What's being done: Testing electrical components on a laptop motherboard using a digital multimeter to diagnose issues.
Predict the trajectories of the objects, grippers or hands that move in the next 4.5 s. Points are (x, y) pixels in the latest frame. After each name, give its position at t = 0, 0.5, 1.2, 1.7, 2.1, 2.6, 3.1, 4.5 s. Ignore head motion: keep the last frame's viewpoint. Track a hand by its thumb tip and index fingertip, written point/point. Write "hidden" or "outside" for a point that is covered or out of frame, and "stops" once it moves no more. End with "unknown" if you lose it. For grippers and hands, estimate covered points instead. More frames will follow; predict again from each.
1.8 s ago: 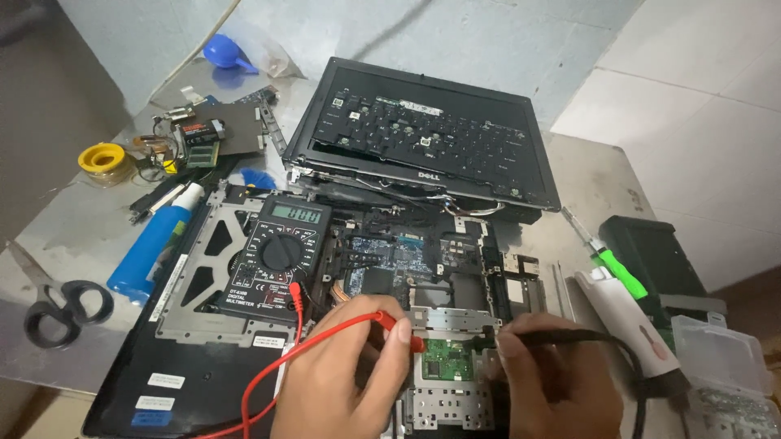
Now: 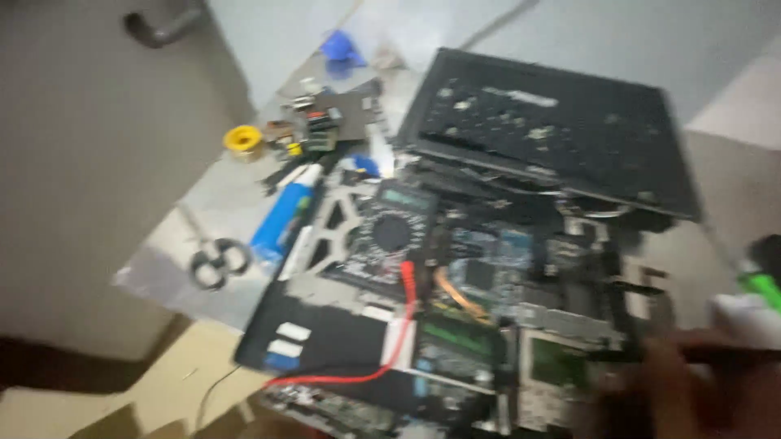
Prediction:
red multimeter probe: hidden hidden (466, 343) (490, 319) (491, 318) (489, 317) stops
black multimeter probe: (677, 356) (651, 352) (614, 346) (621, 349) (630, 346) (626, 345) (627, 345) (633, 348)
left hand: (442, 328)/(470, 413) (412, 313)/(429, 370) (488, 335)/(489, 360) (513, 319)/(500, 322) (507, 318)/(496, 323) (502, 315)/(493, 323) (496, 311)/(487, 322) (507, 312)/(495, 329)

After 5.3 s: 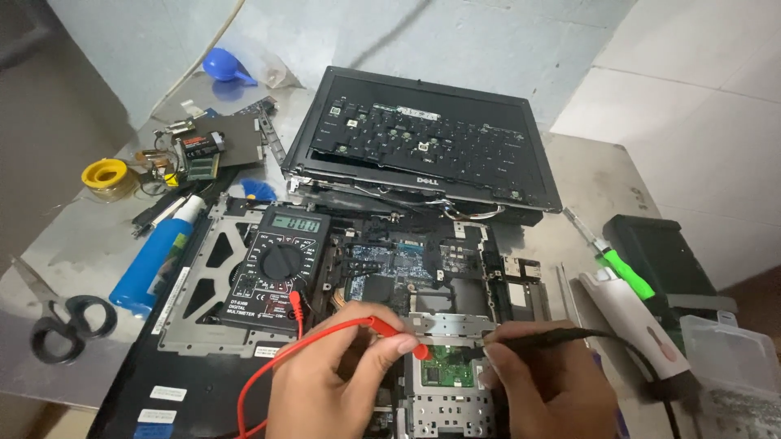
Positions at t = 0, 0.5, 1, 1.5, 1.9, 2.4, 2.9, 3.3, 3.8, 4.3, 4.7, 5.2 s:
right hand: (496, 346)/(497, 337) (490, 348)/(495, 338) (485, 346)/(500, 345) (479, 352)/(491, 350) (480, 353)/(489, 349) (487, 344)/(499, 323) (494, 340)/(520, 329) (521, 333)/(498, 332) (504, 341)/(524, 338) (502, 344)/(528, 344) (502, 342)/(517, 337) (505, 339)/(511, 331)

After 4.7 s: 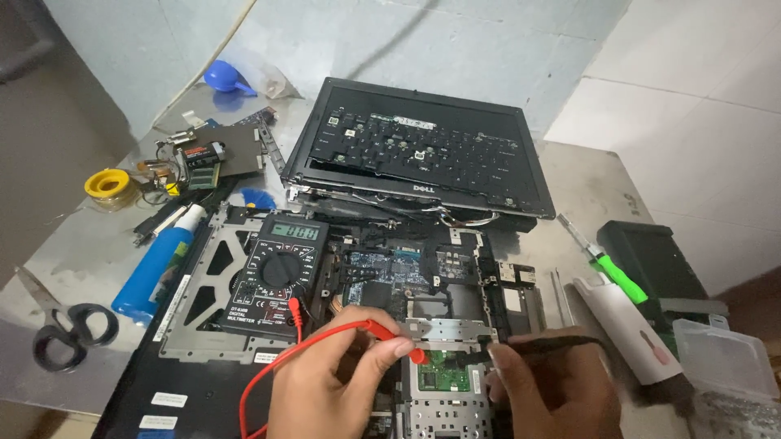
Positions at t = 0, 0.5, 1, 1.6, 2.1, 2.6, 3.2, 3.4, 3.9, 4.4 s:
right hand: (496, 346)/(511, 341) (499, 343)/(505, 335) (496, 344)/(504, 335) (496, 347)/(499, 335) (491, 350)/(500, 343) (486, 354)/(510, 350) (491, 351)/(492, 339) (487, 348)/(497, 344) (480, 350)/(494, 349) (477, 352)/(496, 353)

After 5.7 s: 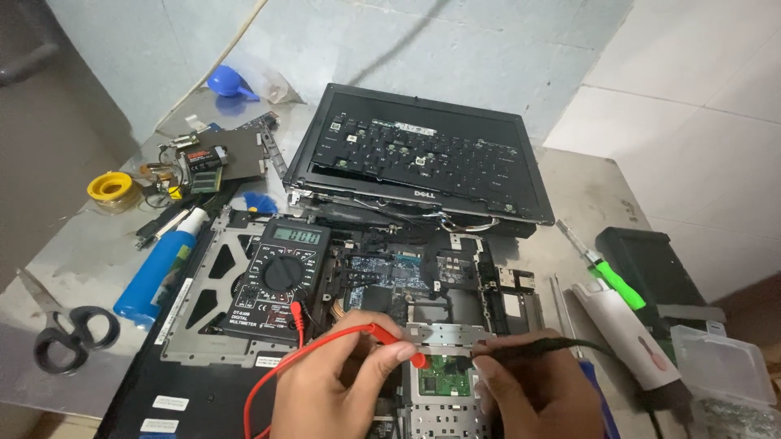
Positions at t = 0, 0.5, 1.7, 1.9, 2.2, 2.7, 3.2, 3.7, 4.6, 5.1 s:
left hand: (405, 340)/(399, 354) (406, 339)/(400, 356) (401, 338)/(395, 354) (402, 337)/(395, 355) (403, 339)/(392, 360) (403, 339)/(387, 368) (402, 339)/(398, 356) stops
right hand: (477, 356)/(489, 362) (468, 360)/(486, 368) (473, 355)/(492, 358) (474, 353)/(491, 357) (475, 349)/(492, 357) (475, 351)/(492, 357) (470, 341)/(488, 340) (474, 351)/(491, 352) (473, 343)/(491, 345) (476, 341)/(494, 344)

